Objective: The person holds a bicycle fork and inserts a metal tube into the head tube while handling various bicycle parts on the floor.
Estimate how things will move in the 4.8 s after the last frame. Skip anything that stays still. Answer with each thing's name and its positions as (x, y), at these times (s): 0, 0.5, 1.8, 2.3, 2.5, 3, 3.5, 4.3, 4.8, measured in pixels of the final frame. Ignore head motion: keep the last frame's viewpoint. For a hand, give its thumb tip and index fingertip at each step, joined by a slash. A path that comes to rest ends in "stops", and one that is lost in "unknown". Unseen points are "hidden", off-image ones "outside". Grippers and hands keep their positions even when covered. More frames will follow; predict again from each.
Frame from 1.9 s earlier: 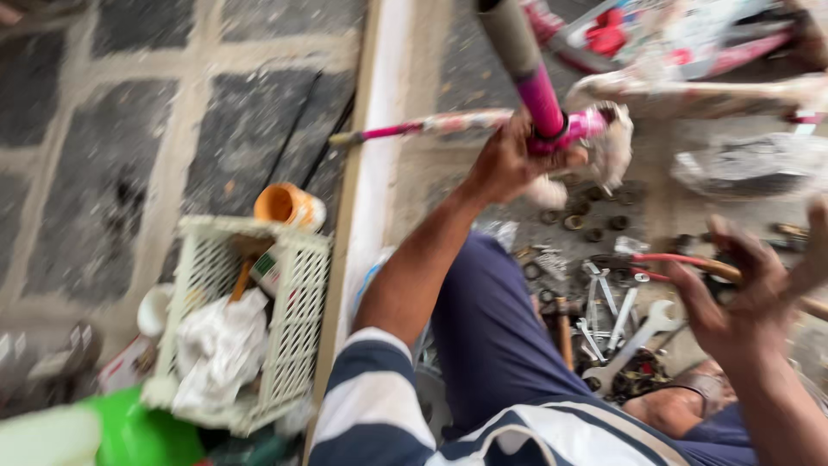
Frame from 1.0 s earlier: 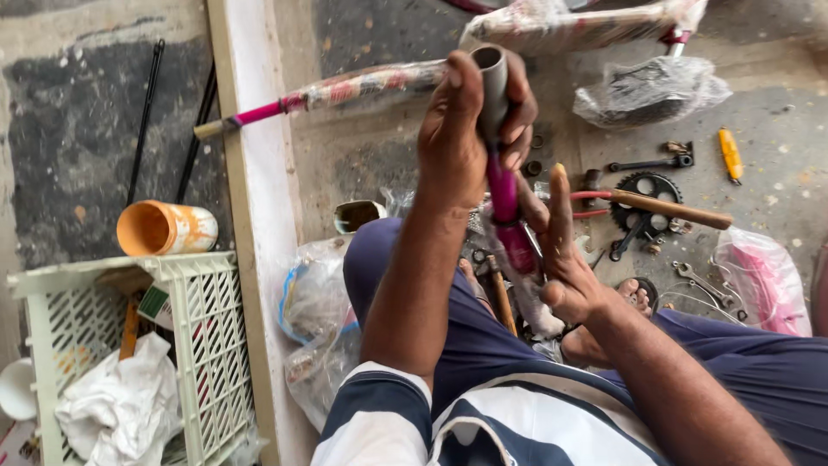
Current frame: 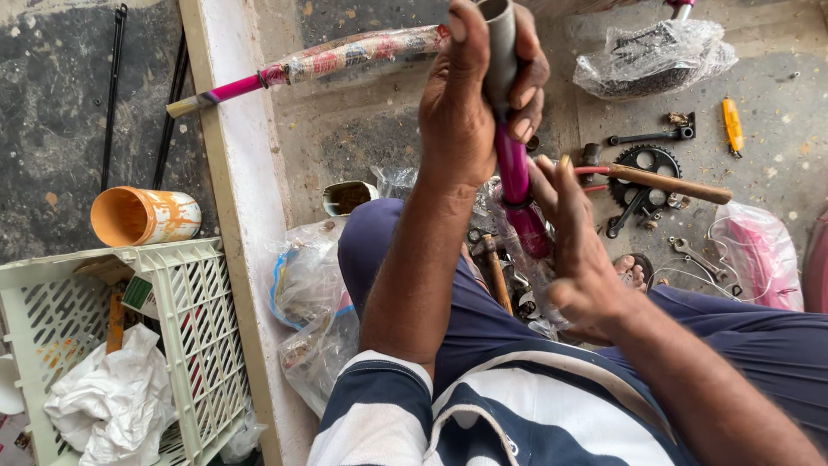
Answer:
pink bicycle fork with wrapped legs: (519, 202) (527, 196) (537, 183) (453, 139) (356, 105) (252, 79) (241, 69) (257, 83) (270, 103)
left hand: (448, 30)/(520, 65) (459, 27)/(519, 57) (510, 29)/(550, 50) (351, 38)/(371, 58) (229, 64)/(241, 88) (180, 74)/(187, 81) (175, 92)/(191, 91) (187, 104)/(204, 106) (206, 97)/(205, 103)
right hand: (562, 299)/(570, 168) (550, 307)/(550, 186) (556, 254)/(574, 158) (493, 253)/(509, 186) (457, 216)/(455, 177) (365, 192)/(333, 178) (377, 200)/(357, 192) (274, 59)/(234, 92) (359, 219)/(343, 200)

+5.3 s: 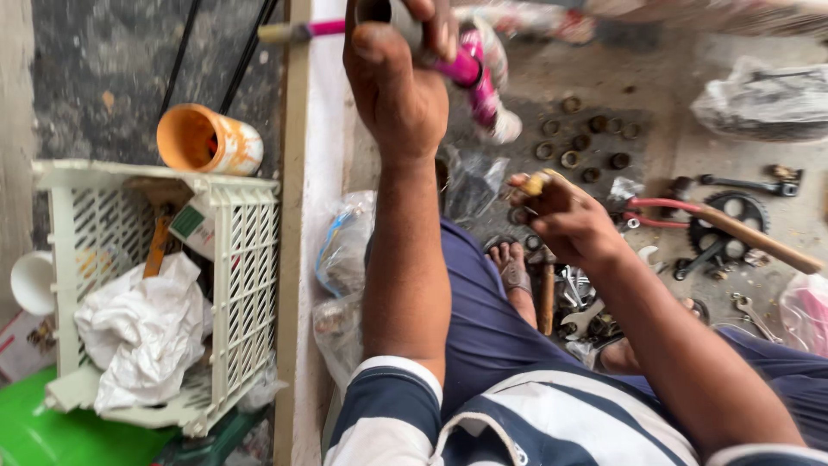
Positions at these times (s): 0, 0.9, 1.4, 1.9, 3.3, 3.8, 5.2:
pink bicycle fork with wrapped legs: (471, 71) (805, 382) (785, 347) (776, 349) (768, 320) (773, 317) (764, 293)
left hand: (362, 43)/(429, 24) outside outside outside outside outside outside/(827, 118)
right hand: (542, 231)/(529, 184) outside (780, 359)/(780, 272) (734, 355)/outside (649, 323)/(752, 266) (722, 315)/(768, 261) (698, 320)/(765, 267)

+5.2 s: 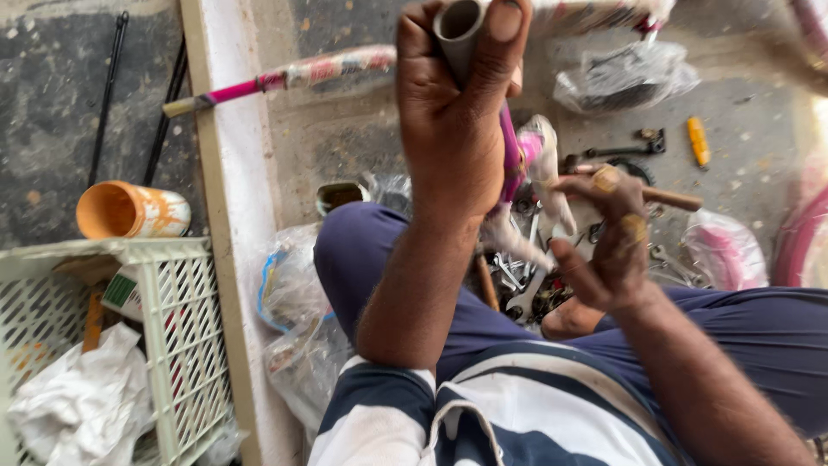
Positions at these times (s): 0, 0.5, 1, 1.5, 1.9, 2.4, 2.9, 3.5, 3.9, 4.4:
pink bicycle fork with wrapped legs: (515, 166) (378, 118) (431, 147) (456, 167) (474, 182) (476, 183) (470, 177) (472, 176) (474, 180) (482, 185)
left hand: (506, 32)/(488, 34) (424, 88)/(374, 100) (514, 187)/(513, 164) (536, 205)/(539, 182) (545, 222)/(552, 204) (546, 223)/(557, 207) (546, 216)/(549, 198) (547, 217)/(552, 198) (548, 221)/(554, 202) (553, 225)/(561, 209)
right hand: (554, 240)/(570, 176) (595, 235)/(579, 159) (606, 251)/(630, 139) (597, 280)/(637, 173) (591, 270)/(582, 185) (582, 311)/(568, 247) (629, 295)/(627, 243) (619, 281)/(630, 247) (613, 300)/(613, 231) (673, 300)/(657, 217)

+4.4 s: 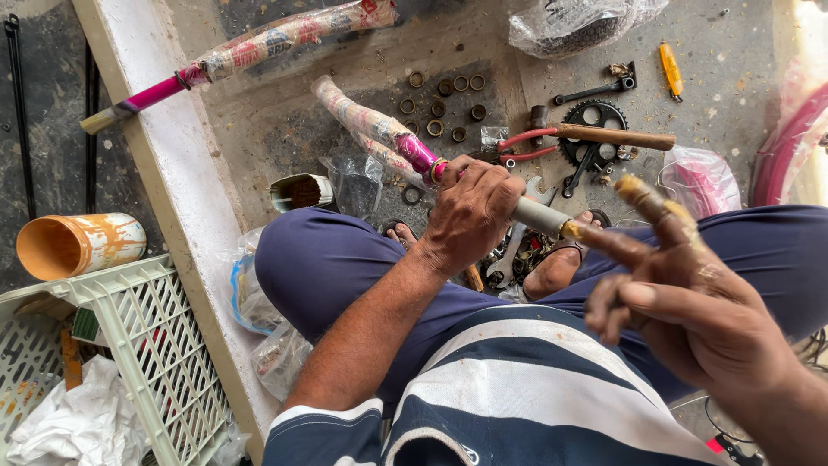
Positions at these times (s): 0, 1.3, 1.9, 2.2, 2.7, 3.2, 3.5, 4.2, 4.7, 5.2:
pink bicycle fork with wrapped legs: (432, 166) (400, 169) (343, 186) (342, 183) (351, 173) (362, 169) (355, 176) (373, 170) (359, 174) (351, 175)
left hand: (514, 198)/(520, 183) (479, 199)/(476, 192) (424, 219)/(395, 204) (418, 212)/(391, 199) (434, 212)/(404, 184) (433, 213)/(416, 170) (422, 214)/(426, 167) (411, 214)/(410, 186) (397, 218)/(398, 186) (396, 216)/(390, 188)
right hand: (635, 291)/(619, 190) (562, 253)/(539, 161) (459, 220)/(458, 212) (452, 253)/(428, 224) (541, 216)/(445, 177) (517, 245)/(462, 190) (561, 266)/(488, 184) (428, 209)/(390, 153) (457, 245)/(436, 177) (457, 294)/(425, 232)

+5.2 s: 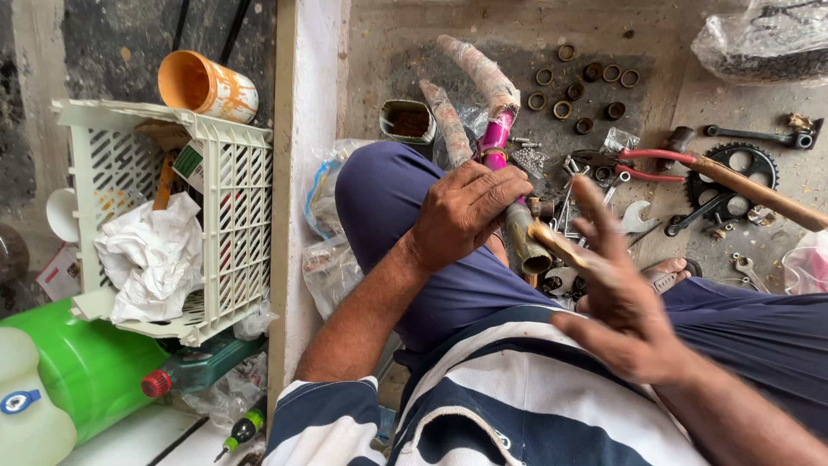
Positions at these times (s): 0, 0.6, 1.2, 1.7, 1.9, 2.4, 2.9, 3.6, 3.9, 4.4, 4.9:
pink bicycle fork with wrapped legs: (493, 150) (495, 154) (509, 125) (498, 127) (491, 124) (478, 124) (464, 129) (460, 129) (459, 131) (464, 125) (459, 123)
left hand: (516, 209)/(528, 181) (516, 207)/(532, 191) (520, 184)/(517, 156) (514, 183)/(503, 154) (516, 183)/(495, 152) (498, 170)/(488, 141) (497, 171)/(477, 148) (484, 161)/(477, 141) (483, 163)/(475, 142) (498, 172)/(477, 142) (489, 145)/(458, 134)
right hand: (560, 325)/(559, 249) (553, 292)/(566, 189) (554, 301)/(530, 205) (518, 233)/(498, 194) (537, 251)/(509, 236) (515, 278)/(535, 160) (507, 260)/(508, 182) (484, 255)/(470, 166) (497, 265)/(481, 175) (524, 294)/(511, 232) (488, 296)/(469, 206)

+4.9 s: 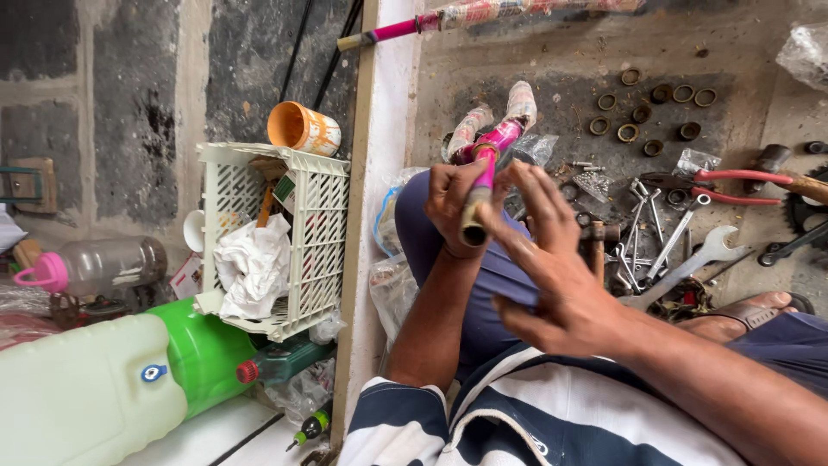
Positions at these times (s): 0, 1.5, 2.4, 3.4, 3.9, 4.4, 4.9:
pink bicycle fork with wrapped legs: (486, 150) (561, 131) (546, 126) (558, 129) (556, 127) (551, 131) (549, 129)
left hand: (513, 169)/(486, 160) (645, 142)/(621, 127) (637, 133)/(614, 110) (654, 139)/(641, 109) (650, 138)/(637, 107) (659, 140)/(640, 115) (653, 135)/(631, 112)
right hand: (507, 302)/(486, 217) (721, 321)/(745, 188) outside/(712, 173) (619, 242)/(716, 198) (656, 321)/(799, 230) (683, 223)/(800, 163) (719, 285)/outside

